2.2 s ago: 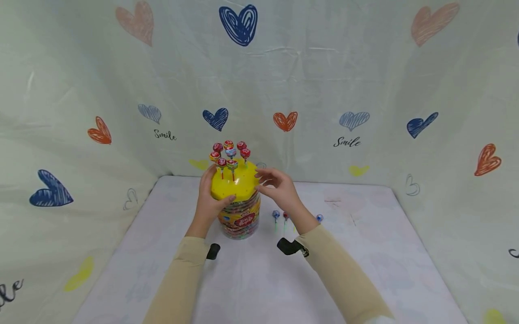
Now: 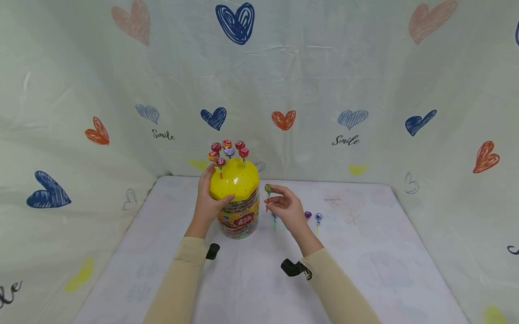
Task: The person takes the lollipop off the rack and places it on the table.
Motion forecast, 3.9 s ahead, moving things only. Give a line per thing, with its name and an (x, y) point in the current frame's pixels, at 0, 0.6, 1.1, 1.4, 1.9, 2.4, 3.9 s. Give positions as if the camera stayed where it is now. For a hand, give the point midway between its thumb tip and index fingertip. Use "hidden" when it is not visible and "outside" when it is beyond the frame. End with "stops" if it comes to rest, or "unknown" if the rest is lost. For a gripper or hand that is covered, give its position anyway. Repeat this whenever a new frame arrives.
green lollipop with red stick: (268, 190) (276, 218) (276, 231) (276, 233) stops
right hand: (266, 197) (272, 223) (273, 236) (272, 238) (271, 239) (271, 240) (255, 189)

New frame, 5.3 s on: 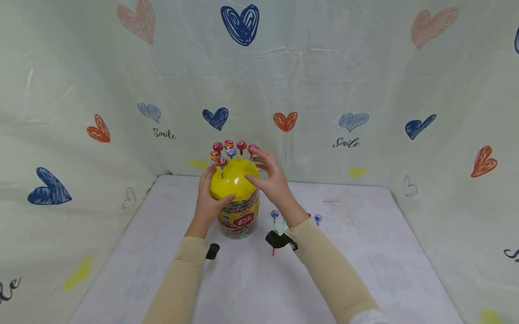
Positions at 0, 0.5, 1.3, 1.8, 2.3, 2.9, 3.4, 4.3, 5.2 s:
red lollipop with green stick: (253, 150) (269, 168) (285, 203) (286, 222) (285, 232) (283, 233) (285, 234) stops
right hand: (245, 162) (265, 176) (282, 209) (282, 228) (281, 237) (280, 238) (281, 238) (282, 240) (285, 231)

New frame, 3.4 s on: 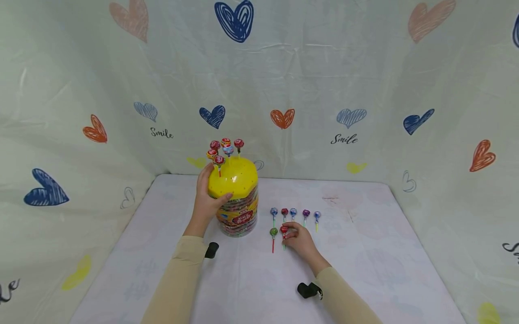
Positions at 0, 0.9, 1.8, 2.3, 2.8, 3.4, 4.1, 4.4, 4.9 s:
dark red lollipop with yellow-green stick: (239, 144) (239, 144) (239, 144) (239, 144) (239, 144) (239, 145) (238, 145) (237, 145) (256, 142)
right hand: (280, 236) (281, 237) (284, 229) (270, 194) (251, 167) (232, 153) (232, 152) (231, 154) (250, 151)

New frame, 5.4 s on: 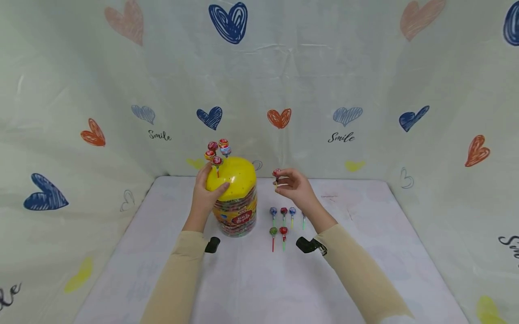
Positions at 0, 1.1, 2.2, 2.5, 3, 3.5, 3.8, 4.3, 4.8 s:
dark red lollipop with yellow-green stick: (277, 174) (298, 217) (293, 229) (291, 231) stops
right hand: (274, 183) (296, 222) (290, 234) (290, 235) (292, 236) (291, 236) (291, 234) (291, 225) (266, 195)

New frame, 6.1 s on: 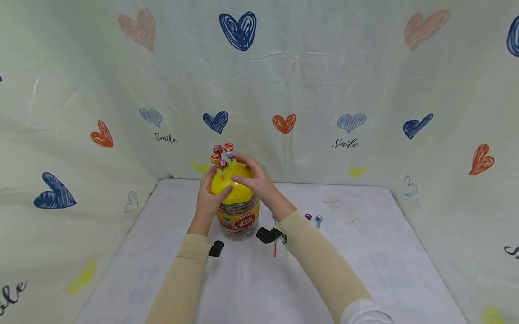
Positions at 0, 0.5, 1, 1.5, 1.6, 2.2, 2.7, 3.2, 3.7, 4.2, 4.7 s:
blue lollipop with yellow stick: (230, 156) (227, 156) (243, 148) (275, 162) (279, 166) (296, 191) (302, 210) (309, 225) (310, 237) stops
right hand: (228, 165) (226, 162) (240, 156) (272, 169) (276, 172) (293, 196) (301, 215) (306, 229) (306, 242) stops

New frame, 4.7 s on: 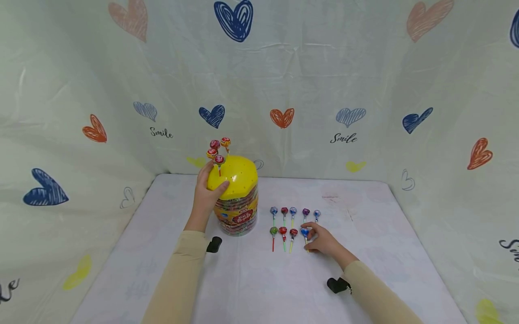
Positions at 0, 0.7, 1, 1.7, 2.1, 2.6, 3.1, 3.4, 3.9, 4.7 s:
orange and red lollipop: (225, 143) (225, 143) (225, 143) (225, 143) (225, 143) (225, 143) (225, 143) (225, 143) (230, 138) (269, 153)
right hand: (301, 239) (304, 234) (298, 216) (264, 185) (247, 169) (231, 161) (226, 154) (221, 154) (225, 148) (265, 160)

